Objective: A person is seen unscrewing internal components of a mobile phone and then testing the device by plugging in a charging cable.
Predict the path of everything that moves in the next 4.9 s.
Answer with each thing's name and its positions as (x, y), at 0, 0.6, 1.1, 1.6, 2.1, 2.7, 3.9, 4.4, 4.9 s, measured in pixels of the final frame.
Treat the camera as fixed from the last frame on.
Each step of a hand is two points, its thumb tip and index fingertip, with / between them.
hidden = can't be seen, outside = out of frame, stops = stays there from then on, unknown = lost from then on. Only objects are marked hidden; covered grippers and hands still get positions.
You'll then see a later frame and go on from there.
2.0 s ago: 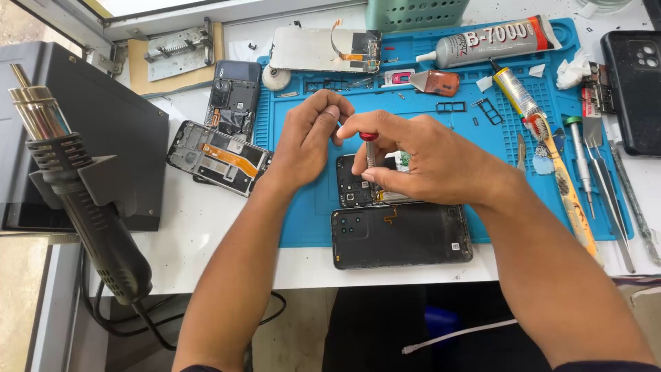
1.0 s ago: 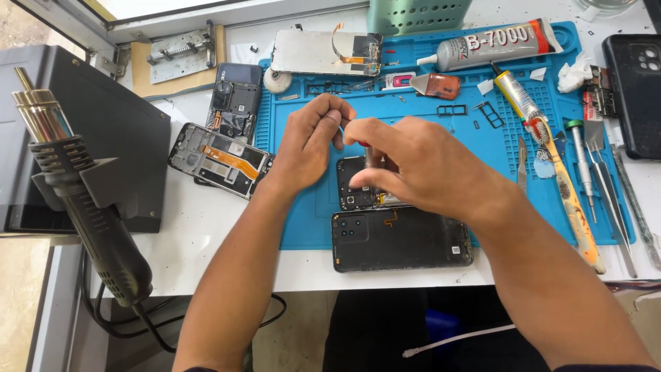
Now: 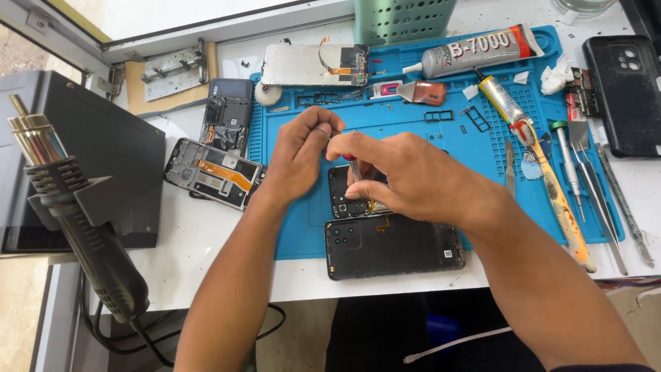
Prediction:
red-capped precision screwdriver: (355, 170) (392, 104) (398, 93) (398, 92) (392, 99) (351, 153) (346, 159) (338, 166) (345, 160)
left hand: (325, 125)/(341, 131) (359, 152)/(361, 150) (344, 131)/(349, 147) (343, 131)/(349, 147) (345, 131)/(349, 147) (317, 112)/(334, 122) (327, 118)/(338, 132) stops
right hand: (352, 197)/(335, 160) (374, 113)/(390, 54) (380, 98)/(409, 41) (381, 96)/(413, 40) (375, 105)/(404, 52) (343, 171)/(328, 125) (325, 188)/(325, 141) (337, 183)/(308, 146) (325, 186)/(321, 138)

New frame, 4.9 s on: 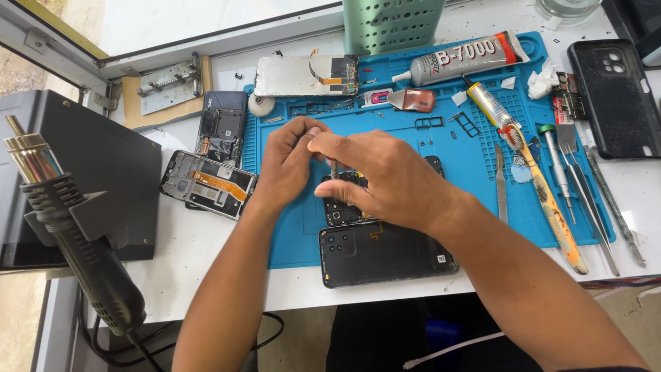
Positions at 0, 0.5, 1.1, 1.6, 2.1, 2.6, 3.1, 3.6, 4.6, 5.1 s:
red-capped precision screwdriver: (334, 169) (331, 172) (331, 171) (338, 163) (367, 142) (383, 141) (514, 144) (524, 185) (522, 193) (522, 193)
black smartphone body: (382, 192) (382, 192) (382, 192) (382, 192) (382, 192) (382, 192) (382, 192) (389, 195) (407, 198) (384, 197)
lavender phone back cover with black inside: (388, 252) (388, 252) (388, 252) (388, 252) (388, 252) (388, 252) (388, 252) (388, 252) (410, 191) (385, 191)
left hand: (318, 129)/(329, 141) (316, 129)/(329, 140) (317, 130)/(330, 144) (317, 130)/(328, 142) (314, 128)/(328, 139) (327, 141)/(334, 146) (380, 185)/(377, 154) (392, 202)/(386, 166) (390, 184)/(379, 177) (369, 238)/(347, 174)
right hand: (315, 195)/(310, 148) (326, 193)/(300, 145) (323, 194)/(305, 151) (324, 181)/(316, 135) (343, 143)/(357, 84) (363, 118)/(373, 63) (501, 155)/(490, 101) (518, 198)/(522, 156) (422, 235)/(409, 170) (416, 224)/(388, 159)

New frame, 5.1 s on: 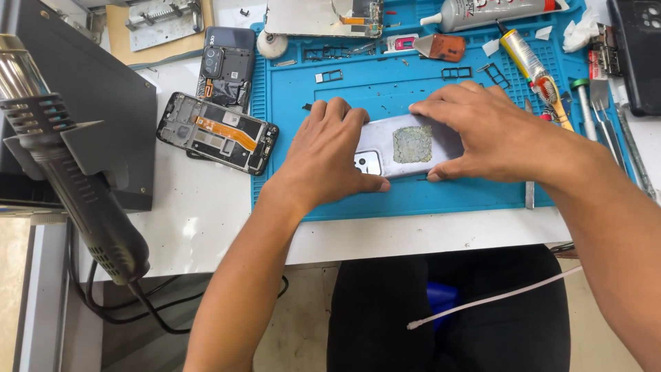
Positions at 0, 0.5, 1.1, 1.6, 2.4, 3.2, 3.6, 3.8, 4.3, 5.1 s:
black smartphone body: (405, 151) (408, 155) (351, 267) (376, 325) (401, 338) (398, 344) (408, 339) (414, 354) outside outside
lavender phone back cover with black inside: (405, 146) (408, 150) (353, 253) (390, 296) (400, 325) (393, 328) (402, 324) (406, 337) (452, 368) outside
left hand: (387, 193)/(366, 125) (390, 194)/(374, 125) (304, 324)/(298, 196) (311, 312)/(367, 259) (394, 339)/(379, 264) outside/(371, 285) (373, 362)/(401, 293) (371, 356)/(414, 311) (420, 342)/(455, 332) outside/(455, 357)
right hand: (437, 180)/(411, 110) (439, 179)/(417, 108) (392, 304)/(370, 217) (406, 356)/(414, 285) outside/(419, 317) outside/(428, 349) outside/(425, 355) outside outside outside

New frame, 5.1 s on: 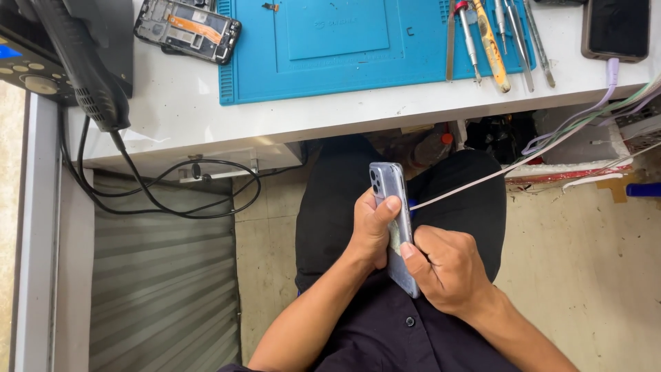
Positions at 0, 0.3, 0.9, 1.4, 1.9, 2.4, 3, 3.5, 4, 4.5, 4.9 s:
black smartphone body: (400, 229) (401, 231) (416, 242) (452, 216) (443, 230) (469, 219) (451, 235) (406, 248) (407, 251) (399, 254) (399, 253)
lavender phone back cover with black inside: (395, 229) (397, 231) (413, 242) (446, 224) (444, 234) (474, 227) (453, 239) (408, 249) (409, 252) (401, 255) (401, 254)
left hand: (399, 197)/(392, 204) (406, 206)/(398, 205) (427, 233)/(418, 213) (440, 247)/(428, 209) (440, 233)/(448, 210) (447, 260)/(441, 224) (428, 239)/(427, 218) (415, 276)/(432, 238) (418, 283)/(429, 250) (408, 274)/(427, 265) (409, 274)/(427, 264)
right hand: (408, 243)/(430, 265) (411, 251)/(431, 269) (433, 229)/(445, 255) (491, 213)/(461, 204) (466, 225)/(445, 222) (503, 181)/(486, 188) (491, 181)/(472, 184) (414, 239)/(407, 221) (423, 222)/(418, 227) (414, 241)/(409, 227) (414, 241)/(409, 231)

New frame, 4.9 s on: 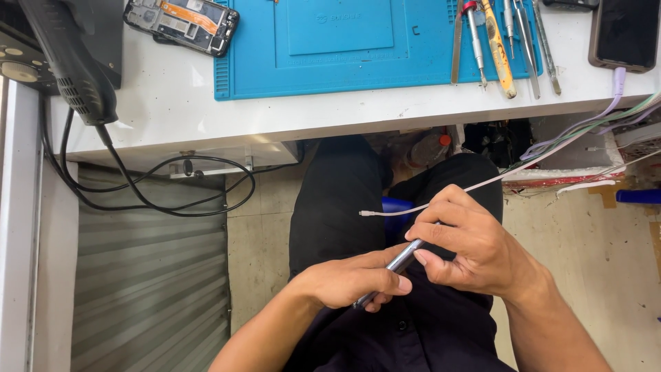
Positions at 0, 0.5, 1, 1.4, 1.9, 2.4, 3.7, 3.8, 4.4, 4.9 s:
black smartphone body: (398, 263) (399, 261) (400, 259) (397, 261) (396, 252) (404, 246) (402, 220) (402, 218) (412, 222) (422, 243)
lavender phone back cover with black inside: (400, 265) (401, 262) (402, 260) (398, 262) (397, 253) (406, 247) (409, 223) (409, 222) hidden hidden
left hand: (407, 285)/(425, 273) (406, 283)/(419, 275) (406, 281)/(428, 266) (406, 284)/(424, 259) (403, 272)/(425, 251) (406, 275)/(427, 255) (399, 269)/(400, 205) (399, 268)/(399, 207) (402, 274)/(391, 188) (393, 276)/(407, 205)
right hand: (414, 253)/(409, 241) (411, 253)/(408, 238) (422, 239)/(407, 236) (411, 251)/(402, 239) (413, 238)/(408, 238) (441, 224)/(432, 219) (477, 205)/(465, 227) (484, 205)/(476, 220) (528, 294)/(517, 292) (531, 265)/(538, 252)

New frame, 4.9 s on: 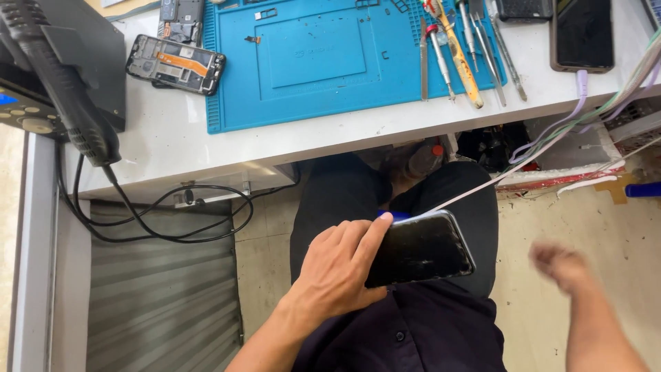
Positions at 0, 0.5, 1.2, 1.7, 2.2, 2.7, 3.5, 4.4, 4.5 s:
black smartphone body: (406, 251) (411, 277) (400, 260) (397, 270) (410, 269) (403, 266) (390, 258) (385, 272) (381, 271)
lavender phone back cover with black inside: hidden (418, 262) (404, 260) (397, 270) (410, 269) (403, 266) (390, 258) (383, 272) (378, 270)
left hand: (383, 285)/(386, 215) (383, 245)/(387, 244) (393, 314)/(415, 246) (391, 296)/(434, 277) (411, 305)/(440, 272) (404, 301)/(434, 273) (397, 290)/(424, 258) (365, 293)/(416, 284) (363, 290)/(413, 279)
right hand: (539, 269)/(545, 255) (518, 196)/(506, 209) (456, 278)/(433, 228) (439, 274)/(444, 202) (441, 270)/(435, 228) (437, 265)/(437, 253) (429, 253)/(426, 253) (464, 252)/(465, 254) (459, 256)/(468, 257)

